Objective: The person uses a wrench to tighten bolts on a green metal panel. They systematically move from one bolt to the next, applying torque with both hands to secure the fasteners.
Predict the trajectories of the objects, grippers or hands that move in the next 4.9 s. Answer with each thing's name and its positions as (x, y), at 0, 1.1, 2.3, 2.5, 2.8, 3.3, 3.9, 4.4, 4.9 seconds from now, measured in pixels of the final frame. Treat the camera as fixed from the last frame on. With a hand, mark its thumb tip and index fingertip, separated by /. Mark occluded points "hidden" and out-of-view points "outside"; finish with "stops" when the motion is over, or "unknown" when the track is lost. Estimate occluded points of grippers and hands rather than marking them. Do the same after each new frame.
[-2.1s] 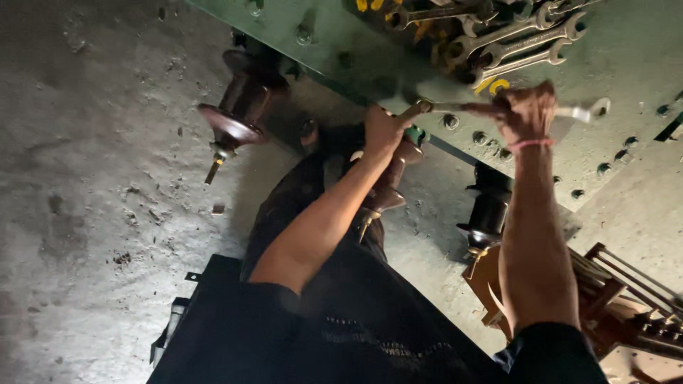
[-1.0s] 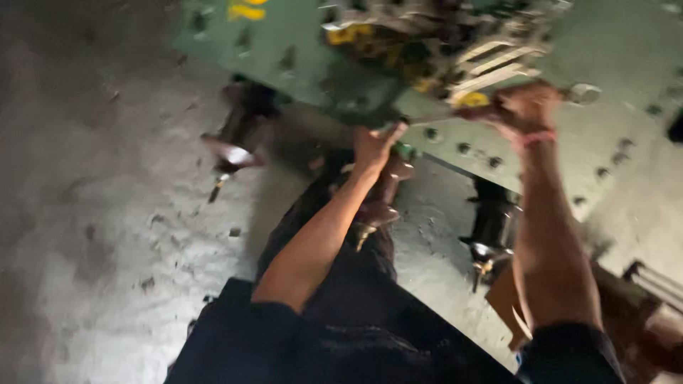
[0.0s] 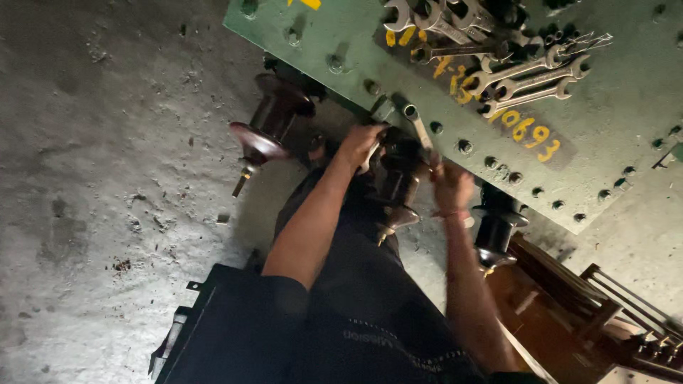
long double-ended ring wrench: (435, 162) (476, 116) (453, 131) (423, 168) (469, 112) (452, 147) (467, 128) (483, 104) (486, 104)
short open-ended wrench: (371, 150) (386, 162) (389, 151) (386, 162) (382, 157) (386, 160) (392, 156) (392, 148) (394, 159)
left hand: (389, 128)/(390, 136) (408, 113)/(405, 117) (395, 100)/(392, 103) (398, 99)/(375, 96) (398, 103)/(380, 96) (389, 96)/(382, 96) (394, 105)/(373, 99) (405, 107)/(371, 99) (408, 110)/(380, 103)
right hand: (436, 156)/(435, 169) (443, 125)/(460, 120) (427, 134)/(439, 132) (413, 147)/(415, 144) (433, 126)/(446, 133) (426, 140)/(433, 144) (448, 133)/(452, 138) (463, 109)/(486, 112) (458, 111)/(485, 103)

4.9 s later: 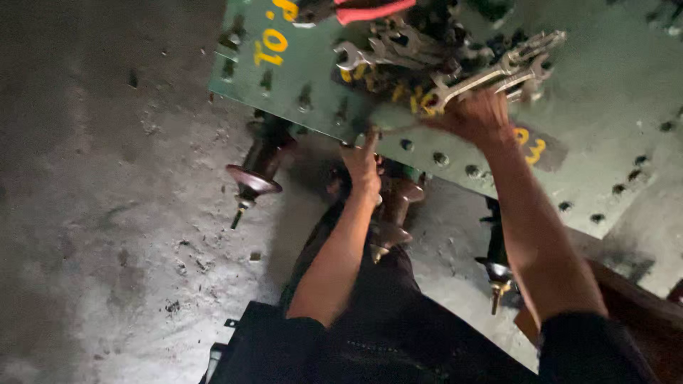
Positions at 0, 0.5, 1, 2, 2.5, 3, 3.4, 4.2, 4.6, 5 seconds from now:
long double-ended ring wrench: (454, 115) (455, 122) (456, 117) (459, 107) (451, 126) (444, 143) (438, 157) (445, 175) (417, 149) (416, 167)
short open-ended wrench: (375, 179) (369, 180) (371, 172) (370, 179) (367, 169) (364, 167) (352, 177) (330, 170) (323, 170) (332, 177)
left hand: (375, 132)/(356, 130) (372, 138)/(366, 133) (364, 128)/(368, 136) (378, 137)/(363, 132) (364, 129)/(356, 125) (358, 122)/(356, 134) (362, 149)/(360, 144) (339, 141)/(342, 140) stops
right hand: (426, 126)/(454, 114) (434, 143)/(463, 131) unknown

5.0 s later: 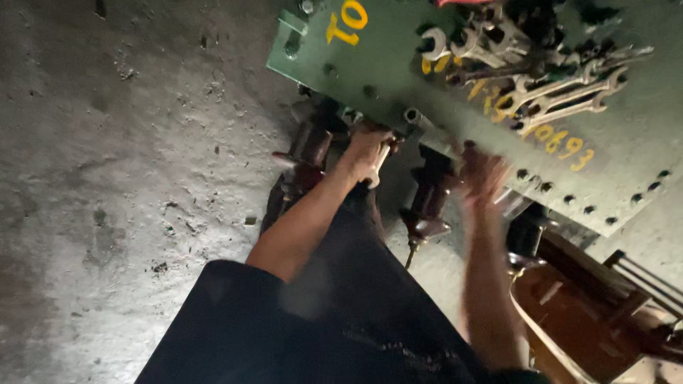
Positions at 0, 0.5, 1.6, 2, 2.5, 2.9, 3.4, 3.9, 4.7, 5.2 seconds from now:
long double-ended ring wrench: (467, 158) (482, 142) (449, 166) (424, 174) (419, 184) (480, 115) (473, 146) (482, 125) (484, 109) (447, 148)
short open-ended wrench: (379, 161) (385, 164) (380, 162) (376, 161) (372, 160) (377, 159) (377, 152) (378, 154) (381, 150) (365, 143)
left hand: (393, 128)/(394, 123) (416, 109)/(404, 112) (406, 107)/(385, 102) (404, 107)/(378, 102) (393, 108)/(376, 103) (400, 112)/(376, 100) (400, 105)/(382, 93) (403, 115)/(385, 101) (400, 103)/(376, 95) (385, 91)/(371, 84)
right hand: (450, 150)/(464, 165) (459, 132)/(478, 152) (435, 156)/(446, 152) (418, 168)/(424, 182) (419, 173)/(424, 183) (459, 116)/(477, 111) (445, 145)/(475, 154) (460, 134)/(482, 142) (466, 125)/(491, 119) unknown

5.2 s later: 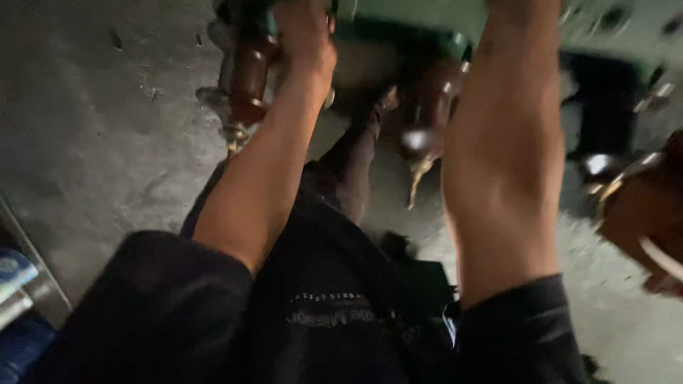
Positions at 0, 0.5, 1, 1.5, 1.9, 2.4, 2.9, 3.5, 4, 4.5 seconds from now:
long double-ended ring wrench: (421, 18) (397, 86) outside outside outside outside outside (381, 48) (367, 88) (403, 51)
short open-ended wrench: (328, 62) (328, 74) (338, 63) (326, 57) (313, 64) (303, 93) (317, 66) (306, 59) (304, 61) (301, 62)
left hand: outside outside outside/(322, 26) outside outside (294, 42)/(280, 22) (292, 22)/(291, 6) outside outside outside

